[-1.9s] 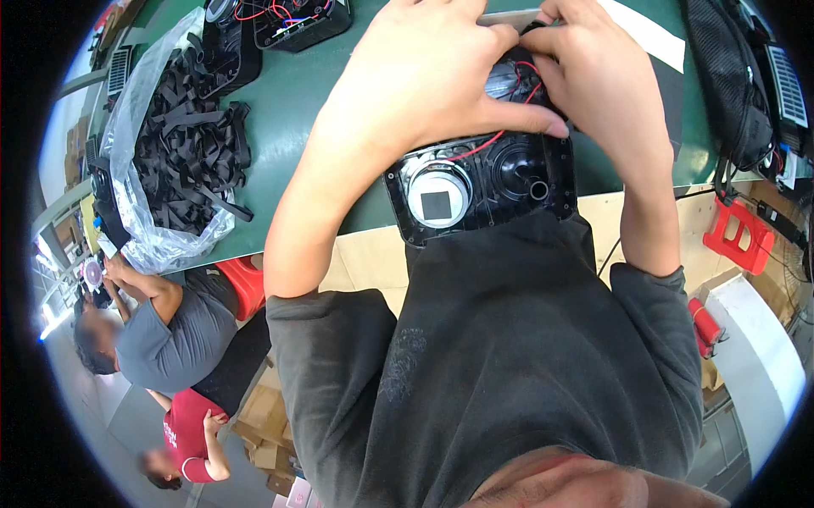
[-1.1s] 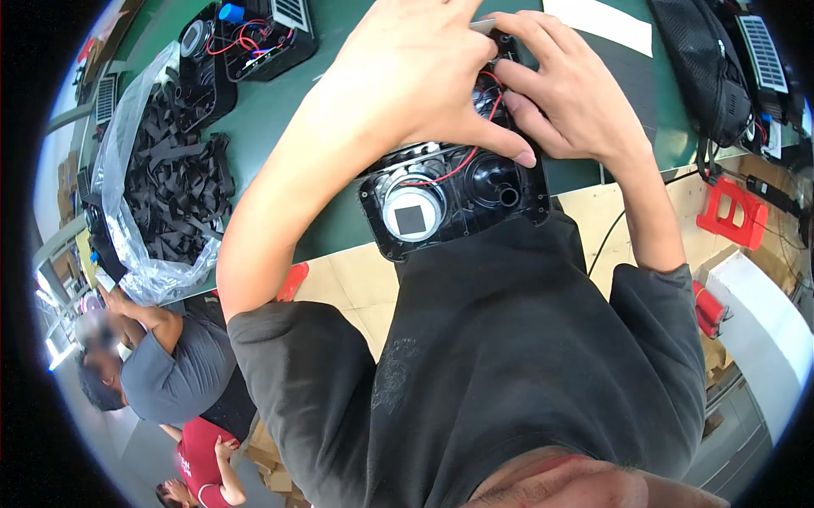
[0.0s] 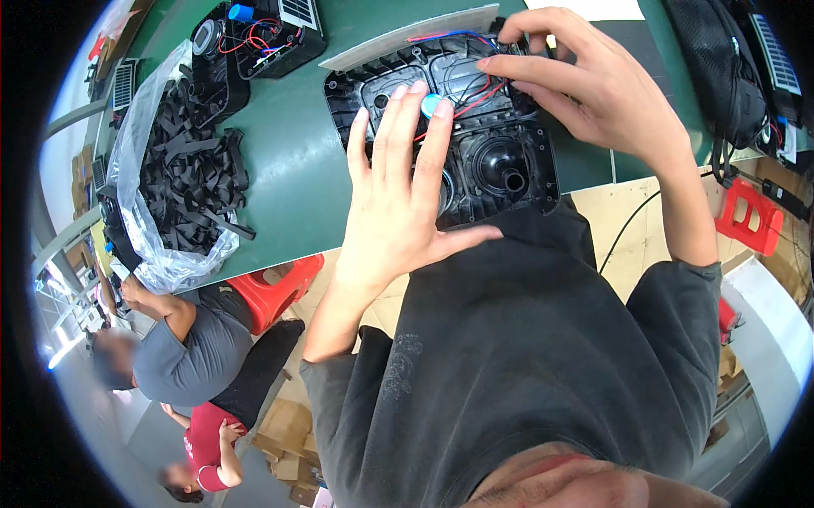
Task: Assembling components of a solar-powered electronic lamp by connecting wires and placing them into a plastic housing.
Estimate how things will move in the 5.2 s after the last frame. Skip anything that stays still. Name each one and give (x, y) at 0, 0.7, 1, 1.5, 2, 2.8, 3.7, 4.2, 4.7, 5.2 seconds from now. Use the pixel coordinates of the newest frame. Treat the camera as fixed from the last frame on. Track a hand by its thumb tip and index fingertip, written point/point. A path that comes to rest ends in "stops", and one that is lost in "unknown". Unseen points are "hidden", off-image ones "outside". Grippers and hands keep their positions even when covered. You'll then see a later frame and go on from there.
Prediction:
open black solar lamp housing with speaker and wires: (460, 127) (490, 127) (485, 128) (485, 126) (449, 134) (448, 130) (462, 141) stops
left hand: (484, 225)/(449, 103) (476, 104)/(483, 91) (483, 109)/(487, 87) (536, 128)/(499, 54) (482, 21)/(480, 7) (475, 1)/outside (494, 32)/outside (492, 32)/(477, 1) (484, 35)/(474, 9) (476, 60)/(476, 21)
right hand: (529, 83)/(500, 64) (541, 69)/(525, 45) (515, 39)/(527, 36) (502, 35)/(521, 15) (532, 37)/(520, 14) (528, 39)/(536, 16) (506, 28)/(518, 22) (536, 27)/(533, 20) (578, 15)/(570, 0) (582, 47)/(569, 21)

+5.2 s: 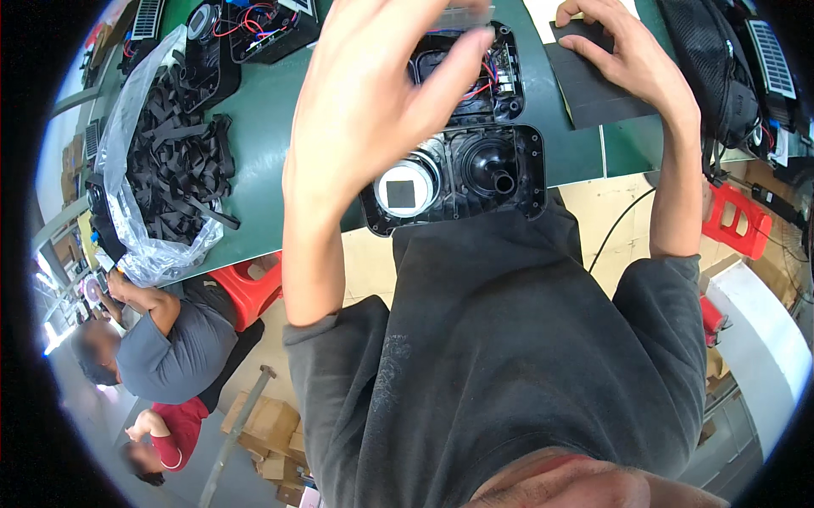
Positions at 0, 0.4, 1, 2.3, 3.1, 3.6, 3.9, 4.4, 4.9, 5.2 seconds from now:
open black solar lamp housing with speaker and wires: (455, 130) (455, 130) (455, 130) (455, 145) (469, 146) (433, 120) (440, 99) (463, 95) stops
black fabric strap: hidden hidden hidden hidden hidden hidden hidden hidden (199, 143) (160, 112)
left hand: (472, 45)/(475, 6) (476, 97)/(472, 62) (464, 107)/(459, 89) (461, 88)/(461, 72) (470, 105)/(478, 90) (466, 252)/(454, 128) (484, 185)/(422, 67) (446, 196)/(415, 136) (206, 124)/(199, 121) (130, 148)/(129, 130)
right hand: (578, 42)/(565, 16) (574, 47)/(580, 28) (584, 43)/(586, 31) (490, 92)/(484, 70) (511, 102)/(509, 83) (504, 129)/(512, 106) (508, 100)/(508, 62) (587, 75)/(572, 28) (606, 45)/(593, 10) (582, 54)/(562, 6)

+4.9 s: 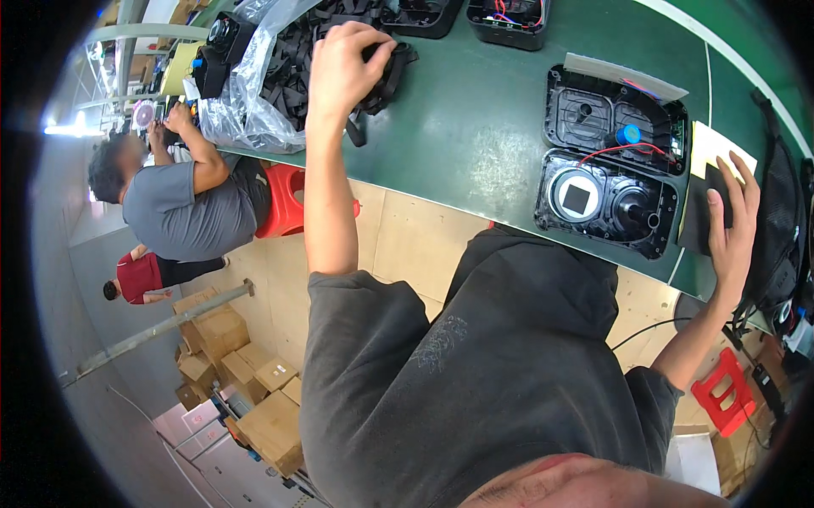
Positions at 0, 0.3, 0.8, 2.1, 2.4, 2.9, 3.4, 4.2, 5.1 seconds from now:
open black solar lamp housing with speaker and wires: (613, 155) (613, 155) (613, 155) (613, 155) (613, 155) (613, 155) (593, 135) hidden hidden
black fabric strap: (371, 53) (386, 0) (689, 149) (678, 110) (681, 110) (696, 113) (660, 52) hidden hidden
left hand: (390, 43)/(384, 37) (339, 3)/outside (640, 193)/(650, 162) (645, 115)/(647, 109) (663, 123)/(668, 105) (614, 210)/(643, 131) (576, 241)/(560, 173) (708, 15)/outside outside
right hand: (717, 190)/(721, 160) (706, 189)/(712, 150) (669, 156)/(652, 150) (688, 119)/(685, 109) (692, 121)/(688, 109) (719, 129)/(715, 106) (731, 128)/(737, 100) (750, 135)/(757, 115) (740, 150)/(748, 131)

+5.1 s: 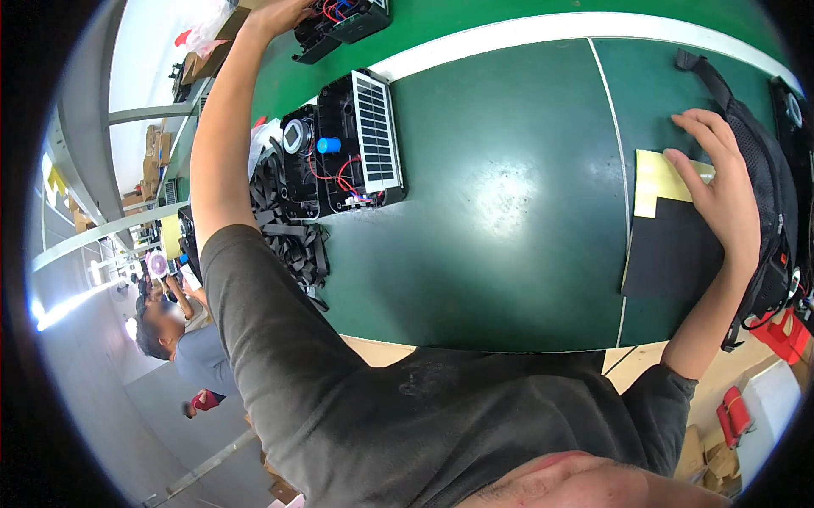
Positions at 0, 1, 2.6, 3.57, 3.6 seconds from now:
open black solar lamp housing with speaker and wires: (343, 23) (564, 249) (519, 285) (480, 313) (478, 315)
left hand: (310, 4)/outside (487, 195)/(485, 189) (488, 368)/(487, 315) (482, 360)/(464, 302) (482, 361)/(466, 300)
right hand: (678, 155)/(684, 121) (667, 159)/(677, 126) (577, 330)/(589, 278) (531, 254)/(534, 241) (531, 255)/(534, 244)

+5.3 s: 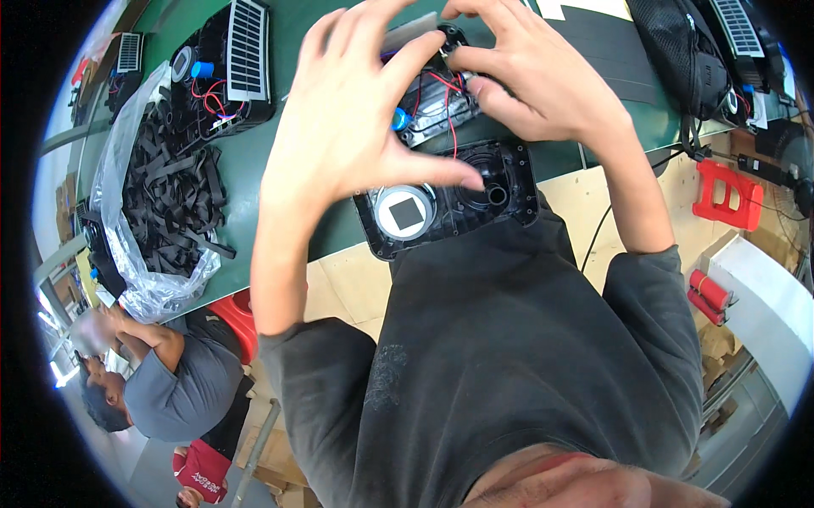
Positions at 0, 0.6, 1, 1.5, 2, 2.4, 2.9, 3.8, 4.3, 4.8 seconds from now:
open black solar lamp housing with speaker and wires: (443, 140) (434, 116) (453, 107) (453, 107) (453, 107) (453, 107) (453, 107) (470, 102) (471, 110) (443, 107)
small piece of black tape: hidden hidden hidden (579, 11) (553, 7) (457, 73) (454, 71) (479, 69) hidden hidden
left hand: (456, 176)/(446, 29) (467, 202)/(419, 100) (470, 94)/(441, 41) (452, 85)/(441, 64) (444, 75)/(431, 70) (444, 84)/(434, 77) (442, 82)/(435, 65) (468, 78)/(468, 68) (464, 86)/(462, 77) (476, 195)/(457, 65)
right hand: (471, 78)/(456, 47) (575, 15)/outside (574, 18)/(576, 0) (578, 18)/(582, 11) (562, 9)/(568, 6) (468, 65)/(464, 44) (469, 76)/(469, 62) (476, 54)/(469, 41) (512, 76)/(515, 75) (531, 43)/(524, 19)

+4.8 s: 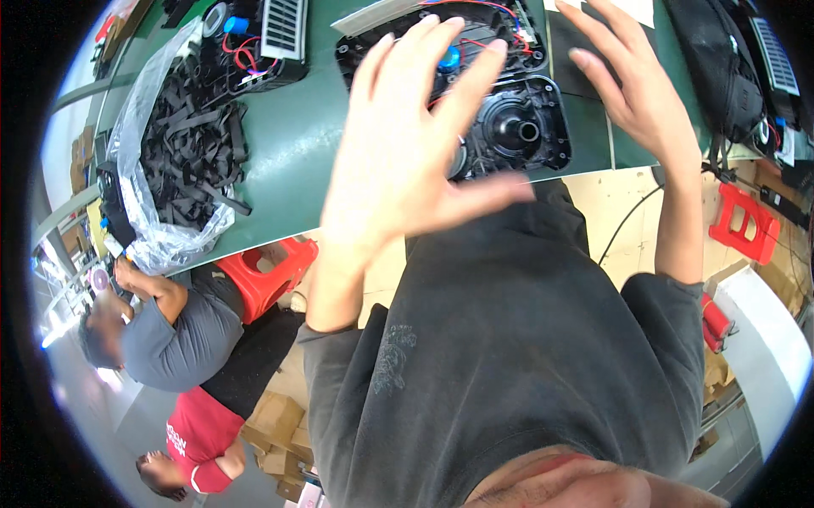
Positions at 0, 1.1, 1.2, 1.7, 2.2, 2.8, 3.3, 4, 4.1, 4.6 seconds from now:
black fabric strap: hidden (262, 54) (487, 27) outside outside outside outside outside outside outside
left hand: (504, 181)/(505, 47) (279, 43)/(257, 33) (471, 73)/(479, 48) (513, 45)/(511, 18) (485, 22)/(476, 10) (492, 11)/(481, 3) (480, 13)/(464, 8) (482, 17)/(466, 14) (478, 14)/(465, 12) (481, 33)/outside
right hand: (579, 38)/(575, 13) (560, 62)/(518, 37) (508, 46)/(466, 40) outside (541, 8)/outside (547, 5)/outside outside outside outside outside

